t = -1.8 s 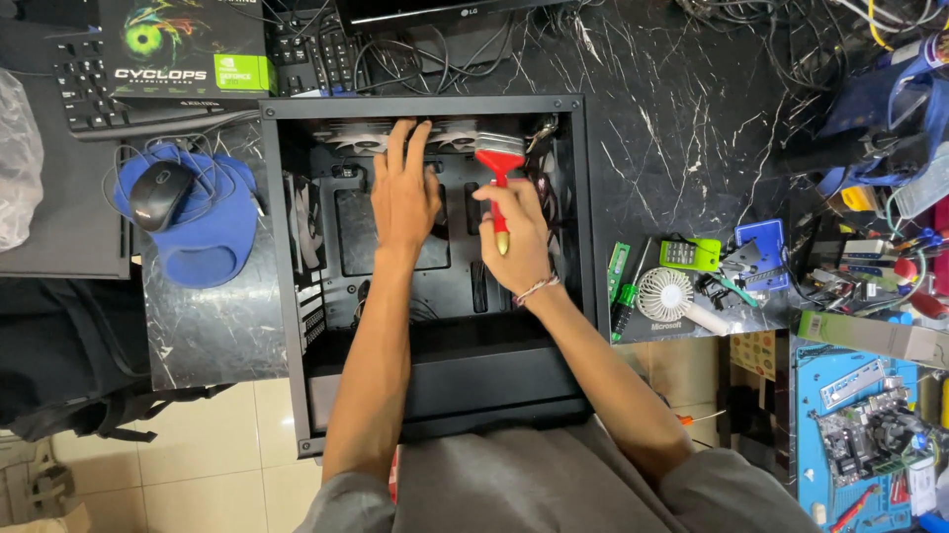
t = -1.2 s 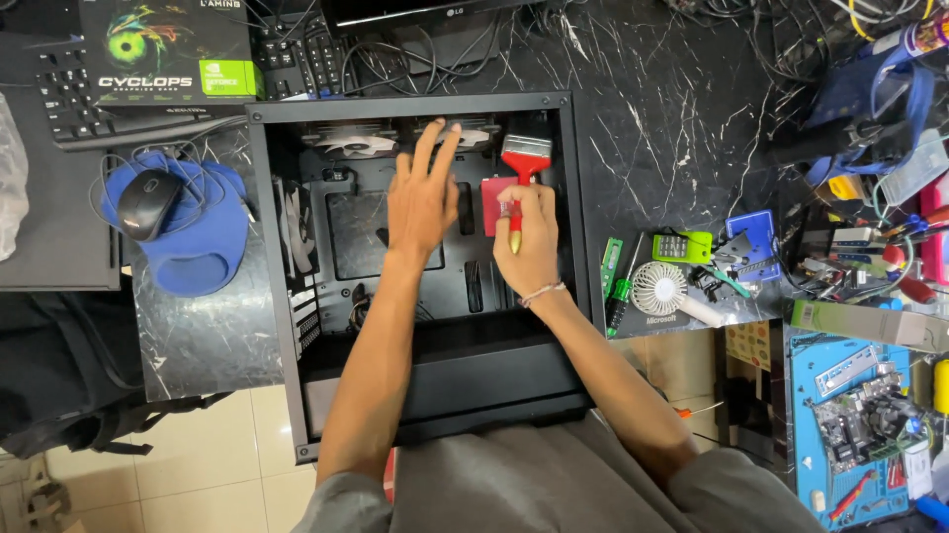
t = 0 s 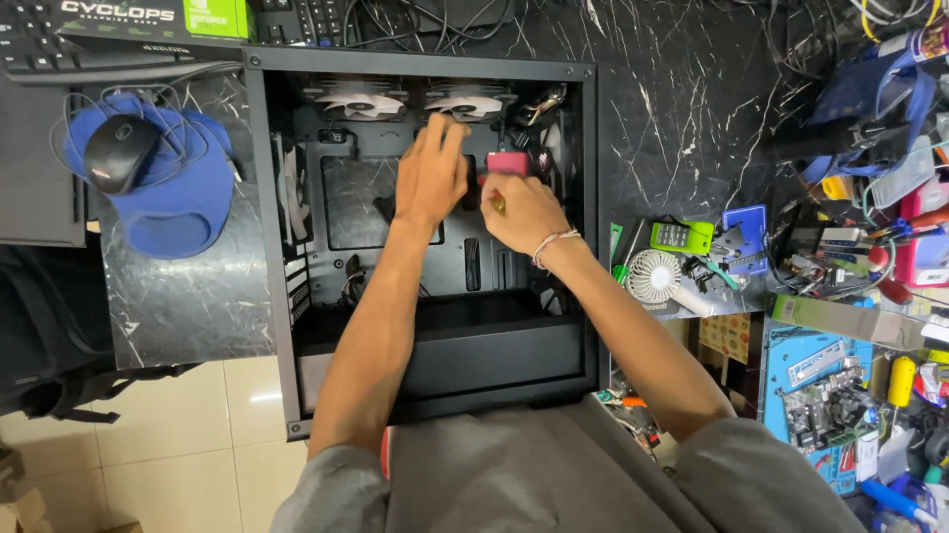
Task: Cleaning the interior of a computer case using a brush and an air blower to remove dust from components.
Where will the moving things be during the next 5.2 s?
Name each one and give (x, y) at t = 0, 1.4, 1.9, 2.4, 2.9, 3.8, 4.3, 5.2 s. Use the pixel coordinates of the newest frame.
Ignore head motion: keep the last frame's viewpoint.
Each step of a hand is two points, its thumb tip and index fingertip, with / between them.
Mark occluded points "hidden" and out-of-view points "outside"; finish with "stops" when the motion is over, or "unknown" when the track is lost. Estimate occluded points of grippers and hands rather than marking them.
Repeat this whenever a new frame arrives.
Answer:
red-handled paintbrush: (491, 192) (461, 236) (467, 233) (474, 230) (473, 226) (485, 231) (477, 225) (473, 222)
left hand: (454, 156)/(465, 136) (514, 145)/(519, 137) (511, 159)/(517, 139) (516, 136)/(519, 123) (503, 131)/(508, 121) (506, 154)/(516, 146) (503, 149)/(517, 142) (508, 154)/(515, 149)
right hand: (485, 204)/(483, 204) (465, 277)/(478, 265) (465, 273)/(478, 260) (487, 248)/(501, 251) (488, 244)/(504, 253) (496, 246)/(503, 251) (488, 245)/(504, 246) (471, 238)/(493, 228)

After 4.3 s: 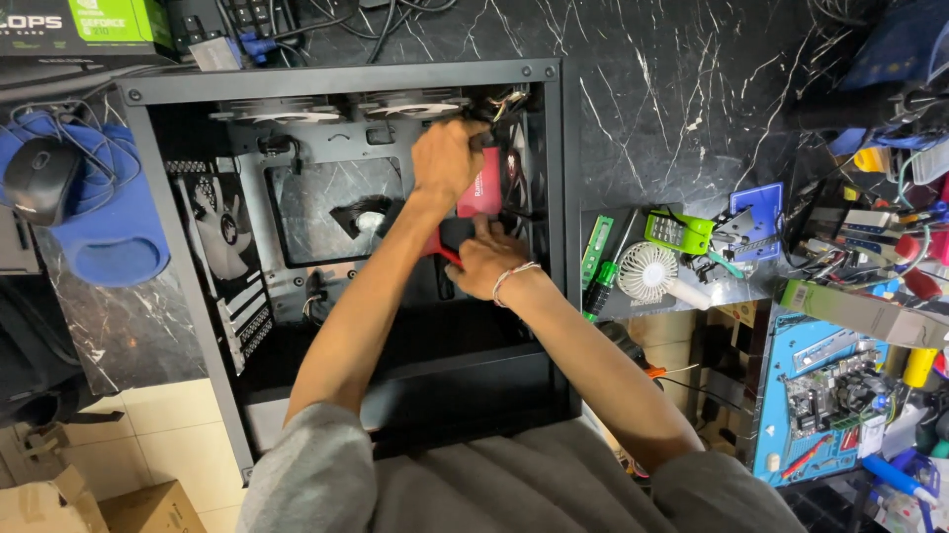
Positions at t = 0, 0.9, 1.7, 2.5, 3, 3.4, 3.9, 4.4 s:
red-handled paintbrush: (437, 246) (433, 243) (434, 244) (436, 247) (431, 246) (426, 241) (480, 183) (478, 185)
left hand: (471, 147)/(487, 137) (478, 151)/(486, 145) (474, 153)/(489, 140) (474, 172)/(488, 144) (455, 177)/(480, 142) (434, 187)/(454, 157) (447, 181)/(467, 120) (449, 151)/(459, 135)
right hand: (448, 270)/(471, 264) (429, 265)/(458, 245) (436, 261)/(460, 242) (434, 263)/(455, 243) (439, 252)/(458, 241) (433, 253)/(443, 251) (475, 232)/(490, 223) (483, 220)/(496, 216)

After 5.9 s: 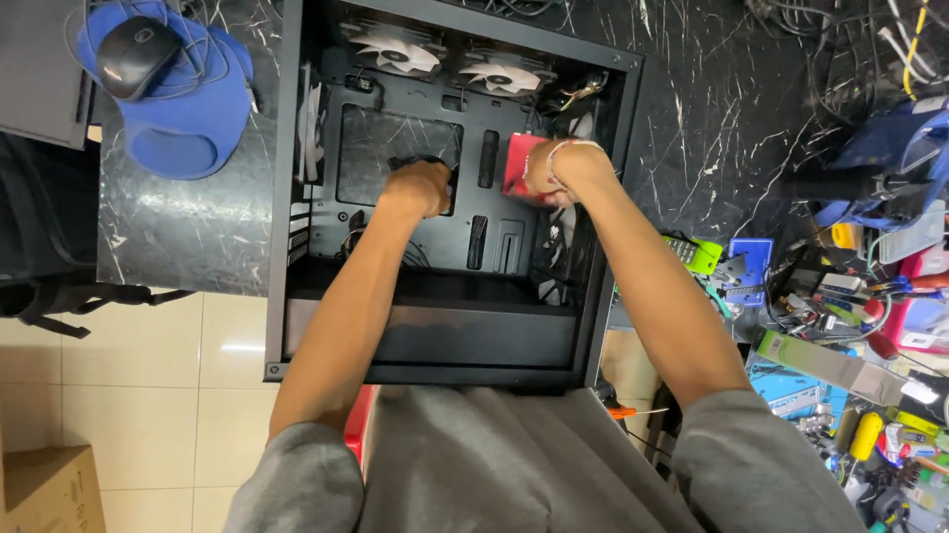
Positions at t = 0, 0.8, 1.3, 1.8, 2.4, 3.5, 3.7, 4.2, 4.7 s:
red-handled paintbrush: (522, 185) (509, 164) (512, 186) (515, 163) (513, 145) (512, 225) (505, 248) (502, 219) (481, 179)
left hand: (440, 203)/(435, 194) (473, 179)/(475, 168) (470, 218)/(492, 191) (463, 176)/(499, 155) (478, 160)/(476, 172) (467, 229)/(504, 218) (470, 233)/(492, 238) (483, 218)/(472, 213) (464, 181)/(452, 179)
right hand: (535, 193)/(547, 198) (495, 180)/(510, 163) (488, 187)/(498, 192) (575, 147)/(567, 147) (563, 162)/(565, 168) (562, 162)/(566, 167) stops

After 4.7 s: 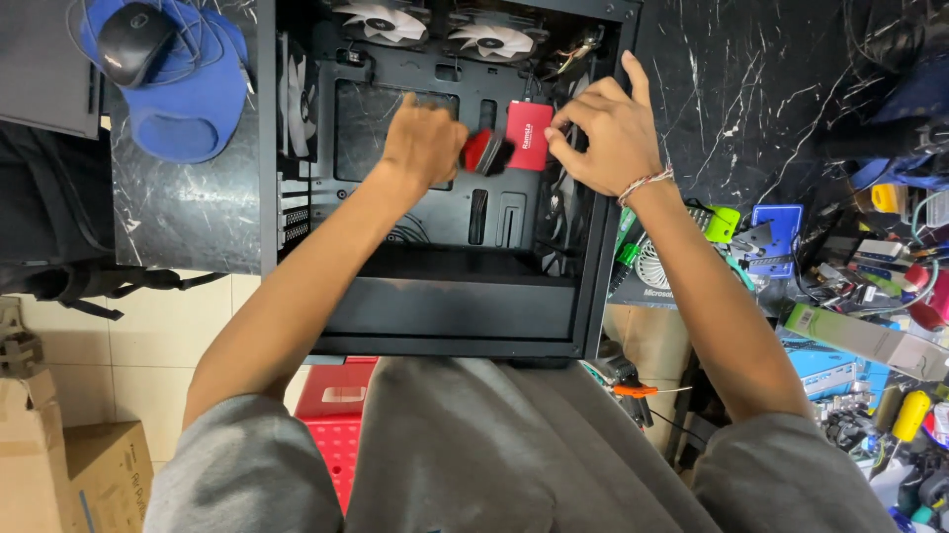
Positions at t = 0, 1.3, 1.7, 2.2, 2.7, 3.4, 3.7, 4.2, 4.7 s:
red-handled paintbrush: (473, 150) (452, 216) (464, 200) (409, 221) (444, 205) (343, 236) (311, 235) (354, 300) (529, 322)
left hand: (455, 152)/(443, 151) (458, 200)/(441, 178) (452, 202)/(439, 201) (406, 206)/(398, 194) (406, 215)/(400, 182) (202, 256)/(216, 228) (161, 293)/(185, 255) (192, 308)/(215, 263) (419, 294)/(432, 273)
right hand: (546, 130)/(556, 131) (545, 132)/(559, 130) (544, 135)/(558, 130) (524, 149)/(535, 147) (435, 233)/(464, 217) (352, 239)/(353, 252) (305, 222)/(313, 239) (359, 278)/(360, 294) (509, 318)/(525, 322)

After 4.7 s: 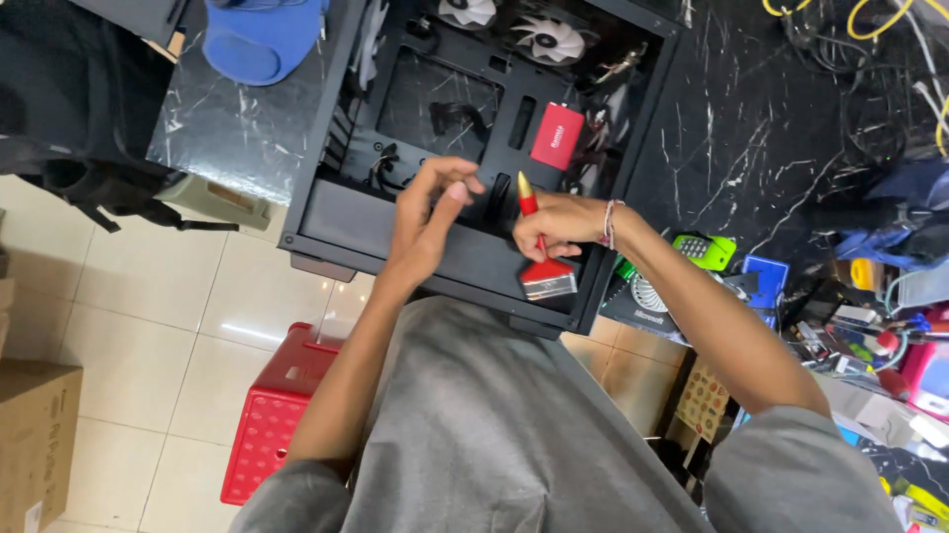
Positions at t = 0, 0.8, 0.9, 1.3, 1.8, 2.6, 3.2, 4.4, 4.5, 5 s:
red-handled paintbrush: (543, 261) (611, 256) (611, 278) (615, 307) (591, 156) (388, 147) (371, 121) (370, 102) stops
left hand: (460, 183)/(474, 170) (507, 246)/(523, 229) (518, 254)/(533, 236) (545, 281)/(559, 262) (473, 237)/(477, 214) (307, 82)/(336, 69) (210, 126)/(215, 88) (288, 95)/(285, 65) (292, 96)/(287, 66) (308, 99)/(303, 72)
right hand: (525, 252)/(539, 261) (607, 255)/(611, 258) (615, 281)/(616, 286) (602, 306)/(611, 306) (591, 147)/(594, 146) (386, 150)/(382, 148) (383, 110)/(369, 115) (374, 78)/(386, 81) (375, 85)/(385, 88) (345, 156)/(349, 151)

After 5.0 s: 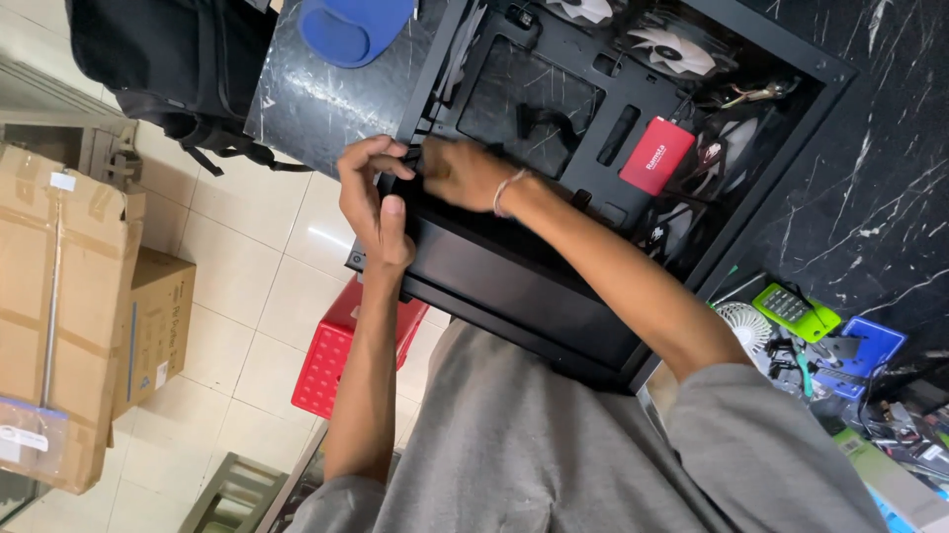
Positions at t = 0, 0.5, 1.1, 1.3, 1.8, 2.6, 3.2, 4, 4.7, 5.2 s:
red-handled paintbrush: (458, 152) (456, 158) (439, 153) (448, 168) (495, 179) (491, 192) (525, 180) (549, 202) (536, 209) (592, 215)
left hand: (389, 196)/(389, 146) (371, 201)/(373, 144) (385, 205)/(380, 146) (399, 207)/(392, 148) (402, 211)/(416, 155) (440, 203)/(456, 159) (452, 206)/(473, 169) (462, 178)/(494, 164) (507, 191)/(533, 175) (517, 187)/(543, 185)
right hand: (425, 183)/(430, 177) (456, 131)/(474, 134) (431, 178)/(437, 179) (436, 178)/(442, 180) (500, 148)/(494, 148) (476, 200)/(478, 202) (529, 151)/(539, 159) (558, 180)/(552, 178) (525, 200)/(526, 205) (604, 184)/(595, 188)

